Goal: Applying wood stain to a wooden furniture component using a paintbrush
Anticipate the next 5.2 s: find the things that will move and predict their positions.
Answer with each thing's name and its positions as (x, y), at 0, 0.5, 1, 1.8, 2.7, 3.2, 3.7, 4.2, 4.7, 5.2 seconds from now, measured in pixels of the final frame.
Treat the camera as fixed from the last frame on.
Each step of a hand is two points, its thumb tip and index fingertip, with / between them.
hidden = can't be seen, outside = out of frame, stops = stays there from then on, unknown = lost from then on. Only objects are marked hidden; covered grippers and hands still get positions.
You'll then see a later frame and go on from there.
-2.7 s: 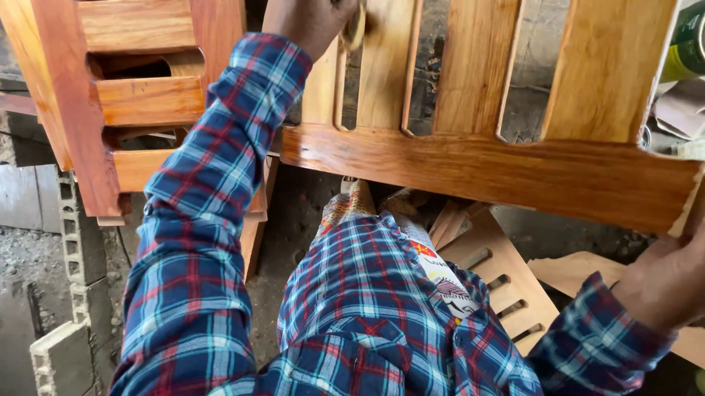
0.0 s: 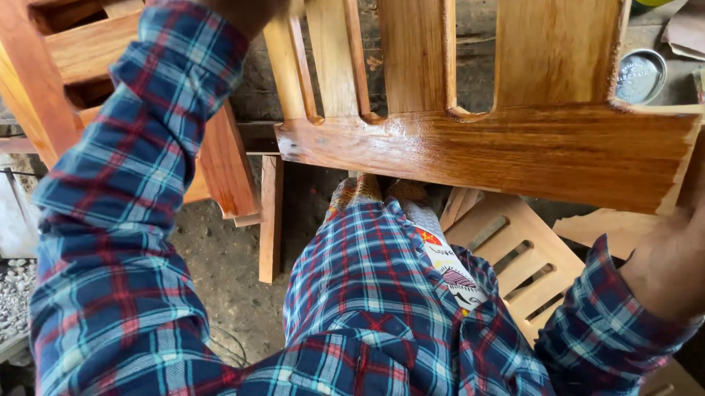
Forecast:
yellow and black paintbrush: hidden (307, 57) (273, 17) (224, 39) (301, 53) (391, 63) (376, 48) (402, 50) (384, 70) (341, 65)
wooden panel with four slats: (441, 55) (432, 56) (423, 58) (411, 82) (411, 96) (410, 101) (406, 99) (401, 101) (411, 92) (407, 85)
left hand: (314, 26)/(298, 30) (322, 62)/(300, 68) outside (177, 41)/(205, 46) (273, 27)/(285, 51) (388, 47)/(381, 68) (373, 60)/(372, 65) (403, 59)/(403, 61) (374, 75)/(373, 82) (312, 67)/(321, 70)

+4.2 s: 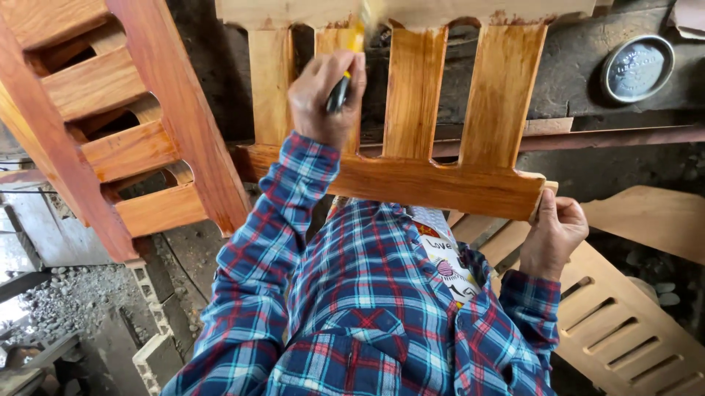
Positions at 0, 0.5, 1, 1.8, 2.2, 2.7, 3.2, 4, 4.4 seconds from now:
yellow and black paintbrush: (352, 49) (336, 72) (297, 71) (353, 52) (356, 83) (312, 37) (349, 51) (304, 34) (359, 55)
wooden panel with four slats: (380, 93) (389, 83) (388, 75) (379, 87) (372, 89) (379, 82) (380, 86) (372, 90) (367, 88)
left hand: (356, 58)/(356, 60) (325, 79)/(328, 85) (267, 77)/(279, 78) (335, 64)/(345, 57) (354, 83)/(357, 86) (310, 43)/(323, 48) (343, 45)/(349, 52) (299, 21)/(303, 22) (366, 54)/(364, 63)
right hand: (550, 191)/(546, 208) (557, 164)/(542, 180) (553, 148)/(545, 156) (538, 176)/(537, 194) (534, 175)/(534, 195) (536, 175)/(535, 194) (542, 177)/(541, 196) (531, 186)/(530, 206) (529, 185)/(527, 206)

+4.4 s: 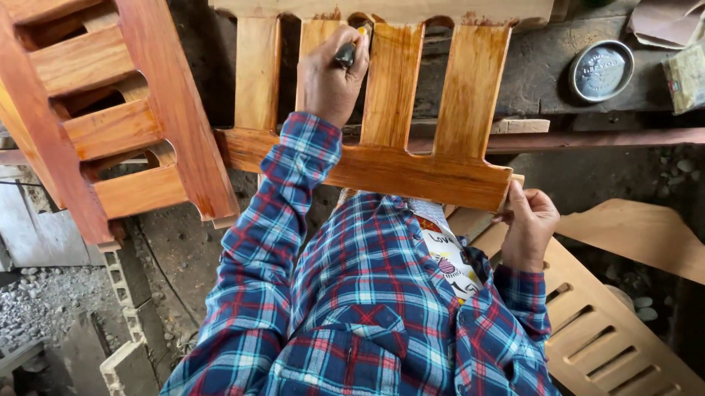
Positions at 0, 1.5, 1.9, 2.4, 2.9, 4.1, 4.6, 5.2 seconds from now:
yellow and black paintbrush: (355, 42) (271, 51) (225, 38) (278, 36) (280, 49) (196, 86) (205, 80) outside
wooden panel with four slats: (361, 84) (376, 79) (380, 81) (378, 83) (374, 82) (392, 55) stops
left hand: (361, 40)/(359, 50) (267, 40)/(268, 56) (243, 20)/(249, 39) (266, 22)/(262, 49) (271, 25)/(271, 49) (152, 96)/(175, 95) (183, 88)/(184, 98) outside
right hand: (516, 183)/(515, 205) (542, 180)/(541, 200) (547, 179)/(547, 198) (546, 180)/(545, 200) (541, 179)/(541, 199) (563, 144)/(564, 148) (564, 148)/(574, 143) (608, 128)/(631, 128)

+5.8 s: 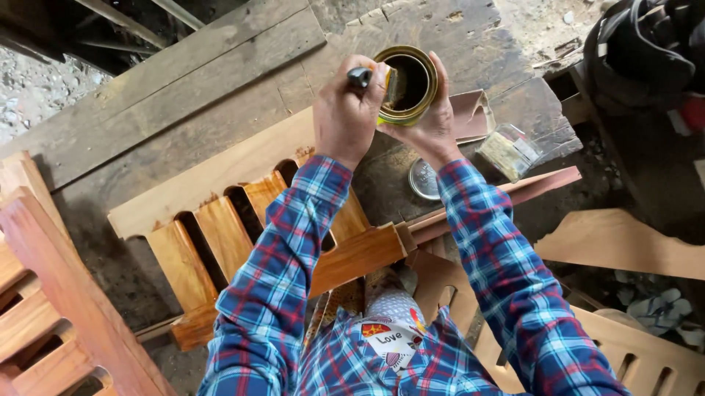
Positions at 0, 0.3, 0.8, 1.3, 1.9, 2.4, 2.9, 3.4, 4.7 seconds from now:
yellow and black paintbrush: (377, 81) (377, 76) (372, 94) (344, 118) (356, 103) (366, 116) (386, 136) (338, 100) (344, 114)
green and yellow stain can: (403, 85) (393, 84) (382, 94) (378, 118) (385, 112) (379, 115) (360, 103) (364, 111) (395, 107)
left hand: (383, 69)/(377, 81) (392, 72)/(380, 69) (384, 90)/(374, 89) (361, 107)/(352, 112) (367, 88)/(355, 98) (381, 107)/(367, 109) (379, 122)/(379, 111) (352, 95)/(341, 94) (326, 111)/(325, 112)
right hand: (374, 126)/(430, 57) (370, 109)/(417, 56) (368, 113)/(411, 65) (367, 141)/(401, 90) (367, 162)/(414, 72) (359, 143)/(394, 81) (351, 148)/(383, 83) (354, 145)/(385, 82) (375, 138)/(413, 82)

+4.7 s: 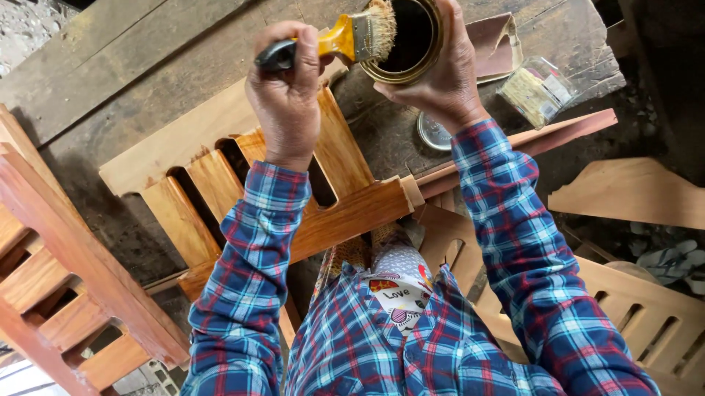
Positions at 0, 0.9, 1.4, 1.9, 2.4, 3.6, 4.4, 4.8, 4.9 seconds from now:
yellow and black paintbrush: (334, 42) (344, 50) (310, 54) (214, 135) (171, 186) (302, 291) (264, 303) (233, 329) (228, 325)
wooden panel with four slats: (242, 174) (242, 174) (242, 174) (242, 174) (254, 181) (252, 201) (253, 208) (247, 208) (247, 206)
green and yellow stain can: (401, 38) (390, 39) (409, 22) (394, 67) stops
left hand: (312, 38)/(312, 40) (336, 63)/(335, 58) (265, 66)/(282, 64) (183, 152)/(194, 149) (138, 205)/(151, 201) (300, 288)/(300, 289) (257, 304)/(259, 305) (226, 333)/(228, 332) (219, 328)/(222, 328)
right hand: (375, 75)/outside (368, 76)/outside (376, 59)/outside (436, 149)/(449, 136) (438, 167)/(432, 175) (420, 201)/(420, 205) stops

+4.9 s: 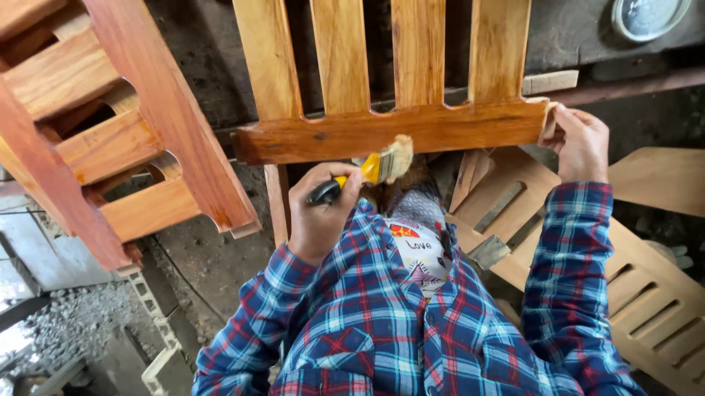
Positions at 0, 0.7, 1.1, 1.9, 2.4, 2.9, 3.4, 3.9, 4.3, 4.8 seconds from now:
yellow and black paintbrush: (366, 172) outside outside outside outside outside outside outside outside outside
wooden panel with four slats: (380, 53) (379, 45) (379, 39) (378, 39) (376, 40) (378, 46) (372, 40) stops
left hand: (354, 172)/(355, 175) outside outside outside outside outside outside outside outside outside
right hand: (556, 106)/(552, 117) (547, 112)/(543, 121) (545, 115)/(541, 122) (545, 116)/(542, 123) (543, 115)/(539, 122) (544, 117)/(542, 124) (545, 117)/(540, 124) stops

